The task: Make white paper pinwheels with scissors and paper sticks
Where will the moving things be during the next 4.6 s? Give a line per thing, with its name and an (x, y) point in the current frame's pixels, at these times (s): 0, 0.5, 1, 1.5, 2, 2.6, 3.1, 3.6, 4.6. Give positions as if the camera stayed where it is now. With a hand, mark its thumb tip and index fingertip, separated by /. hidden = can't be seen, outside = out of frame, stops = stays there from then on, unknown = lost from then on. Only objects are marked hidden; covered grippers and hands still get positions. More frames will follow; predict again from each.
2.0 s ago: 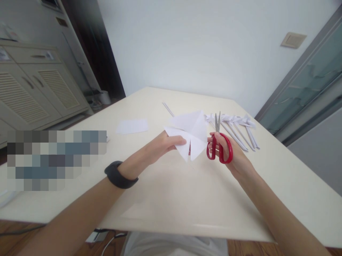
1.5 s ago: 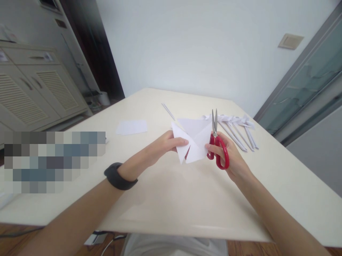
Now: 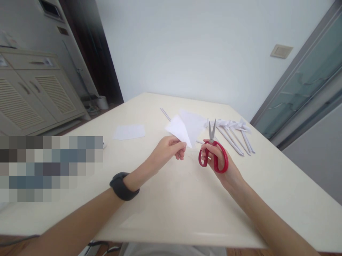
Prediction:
red-handled scissors: (212, 148) (196, 164) (197, 162) stops
creased white paper square: (186, 127) (180, 121) (186, 125) stops
left hand: (187, 146)/(185, 155) (179, 141)/(178, 150) (183, 147)/(183, 156) (183, 147)/(183, 157) (182, 148)/(183, 158) (183, 147)/(182, 157) (183, 147)/(183, 157) (183, 147)/(182, 157) (183, 149)/(182, 160)
right hand: (209, 145)/(206, 143) (192, 160)/(189, 164) (195, 158)/(194, 167) (194, 158)/(196, 166) (194, 159)/(196, 168) (195, 159)/(190, 165) (193, 157)/(192, 166) (194, 156)/(193, 167) (194, 156)/(191, 164)

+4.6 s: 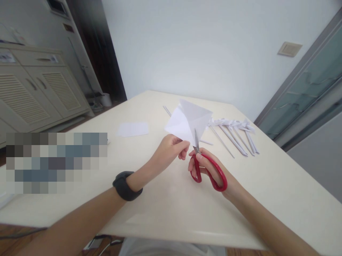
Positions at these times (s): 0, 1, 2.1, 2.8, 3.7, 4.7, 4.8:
creased white paper square: (189, 122) (190, 122) (190, 125) (190, 126) (193, 127) stops

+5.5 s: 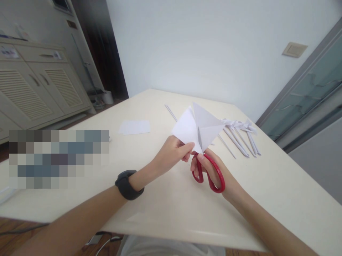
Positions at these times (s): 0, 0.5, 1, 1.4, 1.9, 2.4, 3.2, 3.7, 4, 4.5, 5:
left hand: (193, 145)/(189, 157) (194, 146)/(189, 158) (194, 147)/(189, 157) (194, 148)/(190, 159) (193, 150)/(191, 160) (193, 151)/(191, 160) (195, 152)/(193, 162) (195, 152)/(194, 163) (194, 153)/(192, 163) stops

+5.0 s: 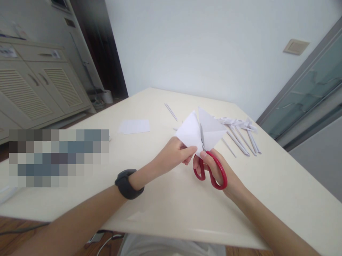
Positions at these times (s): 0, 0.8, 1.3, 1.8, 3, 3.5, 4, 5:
red-handled scissors: (206, 156) (224, 143) (228, 143) (228, 142) (214, 148) (202, 161) stops
creased white paper square: (200, 131) (197, 139) (198, 143) (207, 132) (191, 119) (190, 116) (193, 119) (196, 121)
left hand: (194, 150)/(190, 161) (182, 151)/(180, 152) (184, 152)/(179, 154) (201, 151)/(191, 160) (190, 138)/(184, 156) (187, 137)/(180, 154) (189, 140)/(184, 156) (191, 141)/(185, 157)
right hand: (201, 154)/(197, 161) (222, 136)/(211, 140) (218, 142)/(216, 142) (218, 141)/(221, 142) (211, 144)/(207, 146) (201, 155)/(190, 157) (203, 156)/(189, 159) (200, 156)/(187, 160)

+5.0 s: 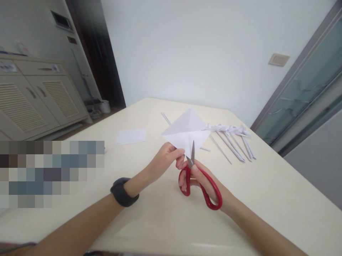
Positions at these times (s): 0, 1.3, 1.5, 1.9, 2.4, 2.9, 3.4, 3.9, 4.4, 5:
left hand: (185, 150)/(179, 167) (186, 152)/(180, 168) (186, 152)/(181, 168) (186, 153)/(181, 167) (187, 152)/(181, 167) (186, 153)/(181, 167) (186, 154)/(180, 168) (186, 155)/(180, 167) stops
right hand: (193, 165)/(181, 170) (193, 164)/(184, 172) (194, 164)/(184, 172) (194, 164)/(184, 171) (193, 164)/(184, 172) (193, 165)/(191, 176) (192, 165)/(190, 176) (192, 164)/(190, 176) (191, 165)/(189, 175) (192, 164)/(188, 174)

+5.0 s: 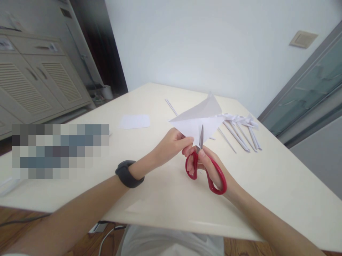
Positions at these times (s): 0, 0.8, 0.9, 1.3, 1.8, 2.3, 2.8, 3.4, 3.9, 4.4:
creased white paper square: (200, 118) (199, 122) (199, 122) (201, 120) (200, 121) (201, 123) (200, 123) (201, 123) (200, 128) (199, 129)
right hand: (199, 149)/(194, 159) (198, 151)/(194, 160) (198, 151)/(193, 160) (200, 149)/(192, 159) (199, 150)/(200, 161) (199, 149)/(194, 160) (200, 149)/(189, 155) (199, 149)/(192, 159) (199, 149)/(190, 155) (197, 150)/(190, 154)

